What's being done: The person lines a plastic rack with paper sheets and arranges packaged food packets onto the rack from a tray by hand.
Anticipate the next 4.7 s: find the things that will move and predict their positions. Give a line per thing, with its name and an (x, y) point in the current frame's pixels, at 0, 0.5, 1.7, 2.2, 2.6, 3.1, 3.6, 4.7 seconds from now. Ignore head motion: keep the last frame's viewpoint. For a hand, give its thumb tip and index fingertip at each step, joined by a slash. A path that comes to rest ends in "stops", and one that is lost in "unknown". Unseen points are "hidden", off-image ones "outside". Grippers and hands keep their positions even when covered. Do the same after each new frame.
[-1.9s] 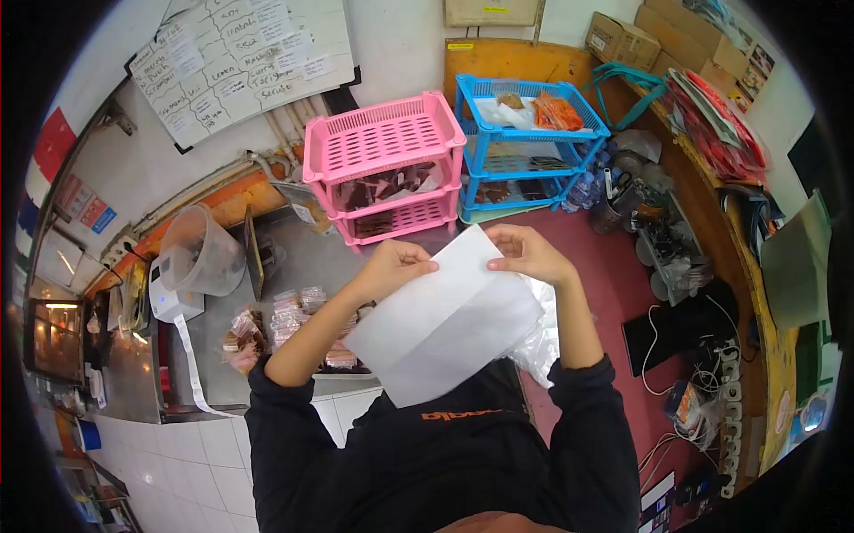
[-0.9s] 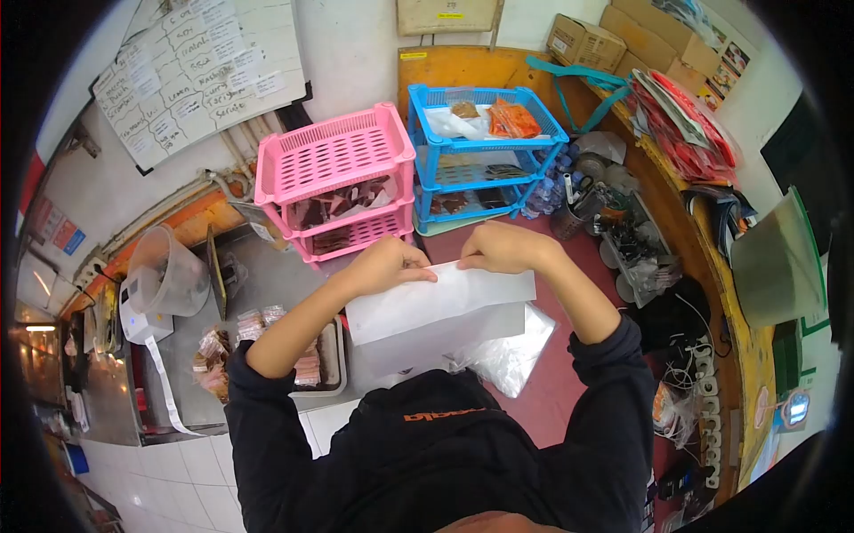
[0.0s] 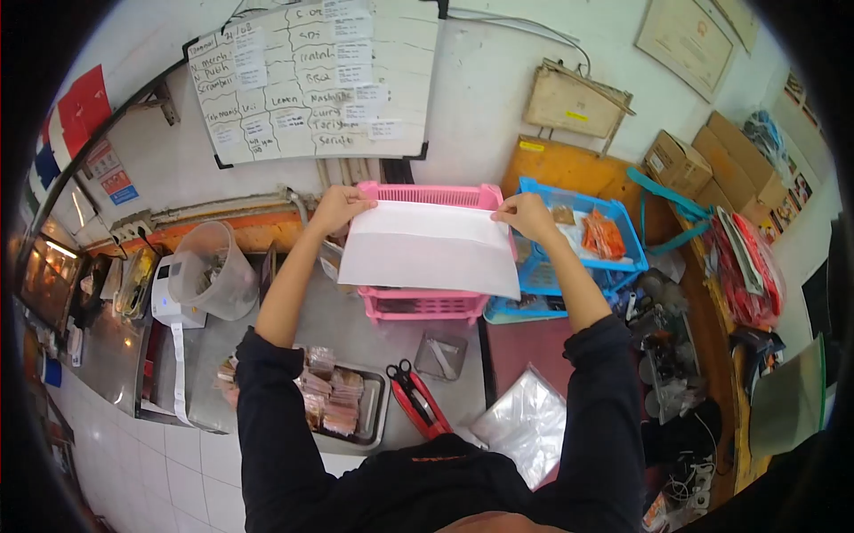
white paper sheet: (430, 248) (424, 229) (424, 230) (430, 232) (426, 232) stops
left hand: (372, 205)/(369, 206) (377, 195)/(369, 187) (406, 226)/(395, 199) (403, 238)/(394, 228) (428, 248)/(405, 213) (431, 257)/(405, 246) (399, 226)/(378, 200) (334, 413)/(333, 395)
right hand: (496, 219)/(501, 217) (484, 197)/(486, 197) (433, 225)/(444, 202) (453, 220)/(461, 210) unknown

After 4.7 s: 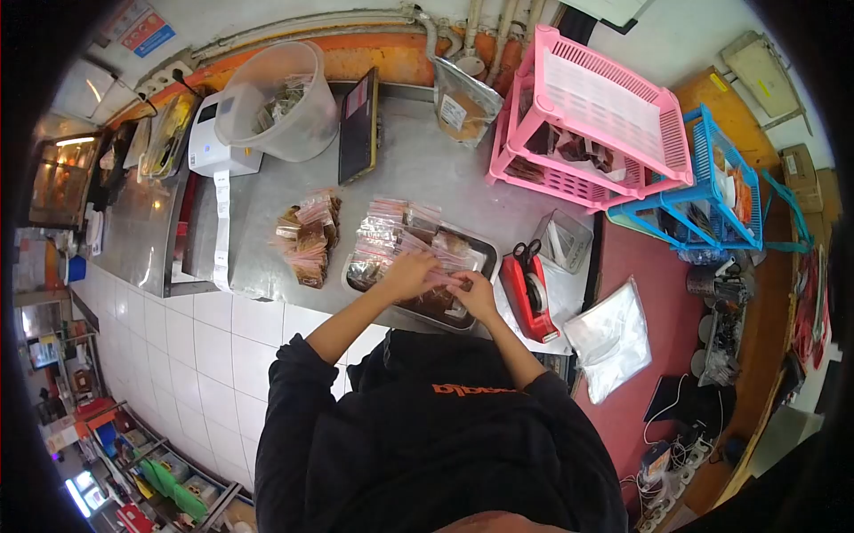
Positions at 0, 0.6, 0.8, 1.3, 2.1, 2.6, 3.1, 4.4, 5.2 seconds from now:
bunch of brown food packets: (435, 293) (440, 286) (440, 286) (437, 287) (438, 287) (439, 287) (455, 279) (656, 108) (653, 109)
left hand: (436, 288)/(438, 266) (433, 272)/(434, 261) (425, 271)/(425, 265) (430, 261)/(428, 258) (433, 267)/(432, 261) (432, 284)/(431, 279) (458, 272)/(461, 257) (437, 270)/(435, 253) (467, 261)/(467, 242)
right hand: (449, 288)/(456, 278) (451, 288)/(460, 284) (455, 288)/(464, 285) (449, 285)/(462, 283) (450, 294)/(457, 293) (451, 290)/(465, 276) (478, 280)/(487, 280) (673, 87)/(689, 90) (674, 99)/(679, 101)

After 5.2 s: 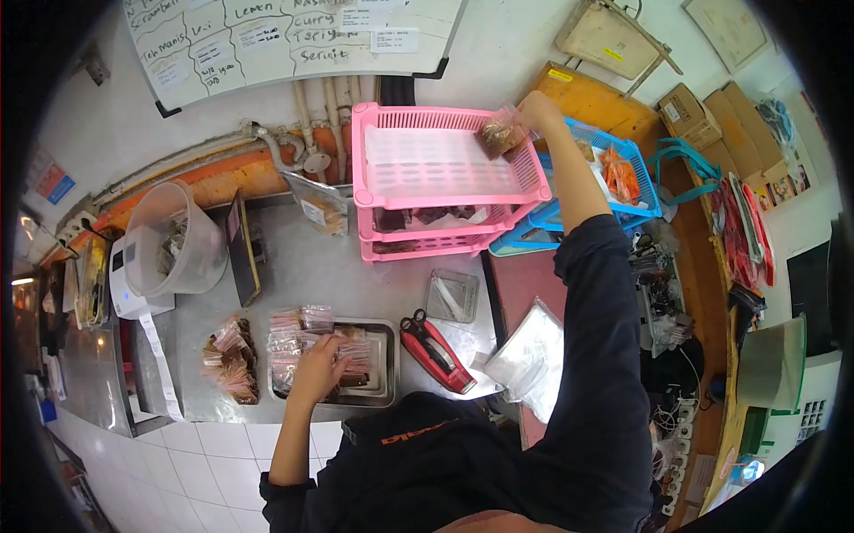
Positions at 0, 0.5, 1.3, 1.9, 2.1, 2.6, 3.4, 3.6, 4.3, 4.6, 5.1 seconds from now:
left hand: (350, 359)/(345, 343) (341, 369)/(337, 356) (353, 368)/(352, 352) (352, 364)/(352, 355) (357, 376)/(353, 367) (340, 373)/(342, 370) (340, 358)/(342, 355) (347, 373)/(346, 365) (349, 371)/(348, 365) (348, 371)/(348, 365) (354, 379)/(353, 371)
right hand: (515, 116)/(523, 114) (487, 117)/(493, 109) (513, 119)/(515, 115) (498, 119)/(508, 105) (498, 121)/(503, 104) (371, 385)/(378, 379) (361, 371)/(365, 367) (362, 367)/(367, 365) stops

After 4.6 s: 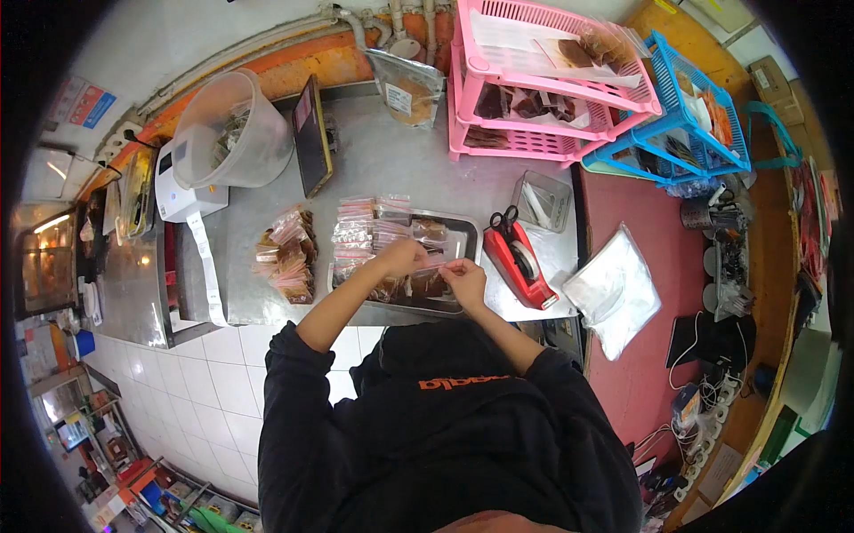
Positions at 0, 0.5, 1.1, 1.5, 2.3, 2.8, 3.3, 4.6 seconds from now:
bunch of brown food packets: (602, 48) (602, 48) (602, 48) (602, 48) (598, 50) (609, 46) (612, 48) (626, 50)
bunch of brown food packets: (427, 280) (435, 281) (436, 282) (530, 200) (698, 200) (698, 206) (692, 218) (715, 173)
left hand: (422, 268)/(423, 262) (429, 277)/(429, 269) (427, 275)/(424, 270) (534, 176)/(538, 153) (558, 61)/(537, 45) (597, 23)/(589, 22) (596, 41)/(587, 44) (628, 37)/(613, 32)
right hand: (439, 269)/(447, 267) (443, 269)/(446, 259) (443, 271)/(448, 265) (546, 185)/(557, 182) (715, 206)/(715, 213) (716, 212)/(715, 220) (709, 224)/(709, 230) (729, 174)/(729, 181)

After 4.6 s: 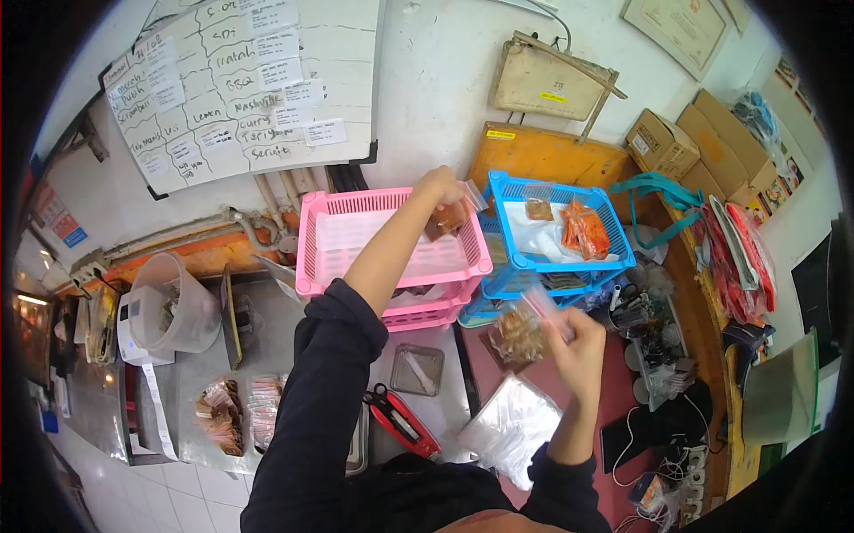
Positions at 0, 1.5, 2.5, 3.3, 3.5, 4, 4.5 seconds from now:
bunch of brown food packets: (523, 330) (409, 220) (420, 206) (427, 203) (432, 203) (432, 205) (424, 208)
left hand: (457, 196)/(445, 195) (437, 154)/(423, 155) (412, 222)/(384, 195) (434, 204)/(404, 186) (446, 220)/(401, 192) (438, 246)/(408, 193) (303, 357)/(292, 329)
right hand: (546, 322)/(552, 326) (424, 203)/(426, 206) (413, 196)/(417, 206) (450, 188)/(453, 180) (466, 176)/(473, 174) (471, 226)/(475, 214) (370, 427)/(366, 421)

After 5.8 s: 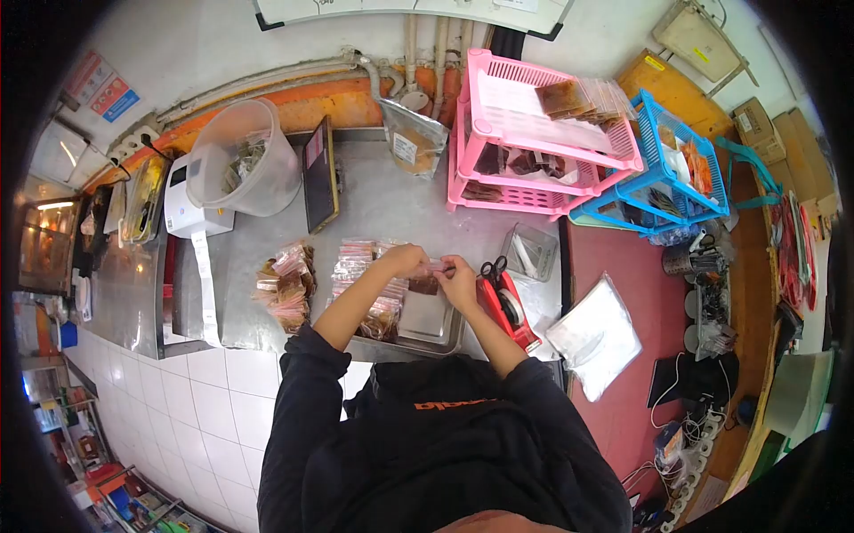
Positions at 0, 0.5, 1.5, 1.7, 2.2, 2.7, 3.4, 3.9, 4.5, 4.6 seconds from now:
bunch of brown food packets: (426, 277) (442, 278) (557, 97) (568, 96) (566, 95) (541, 96) stops
bunch of brown food packets: (380, 320) (380, 320) (380, 320) (380, 320) (380, 320) (380, 320) (408, 331) (421, 316) stops
left hand: (425, 273)/(421, 270) (430, 272)/(428, 267) (553, 114)/(531, 81) (556, 110)/(532, 75) (563, 116)/(543, 78) (376, 229)/(370, 208) (400, 328)/(396, 320) (416, 302)/(415, 300) stops
right hand: (437, 274)/(445, 260) (447, 274)/(451, 260) (571, 89)/(575, 92) (595, 74)/(603, 77) (575, 117)/(579, 114) (400, 309)/(405, 300) (421, 327)/(425, 321) (435, 312)/(439, 304) (430, 315)/(434, 312) (428, 310)/(434, 305)

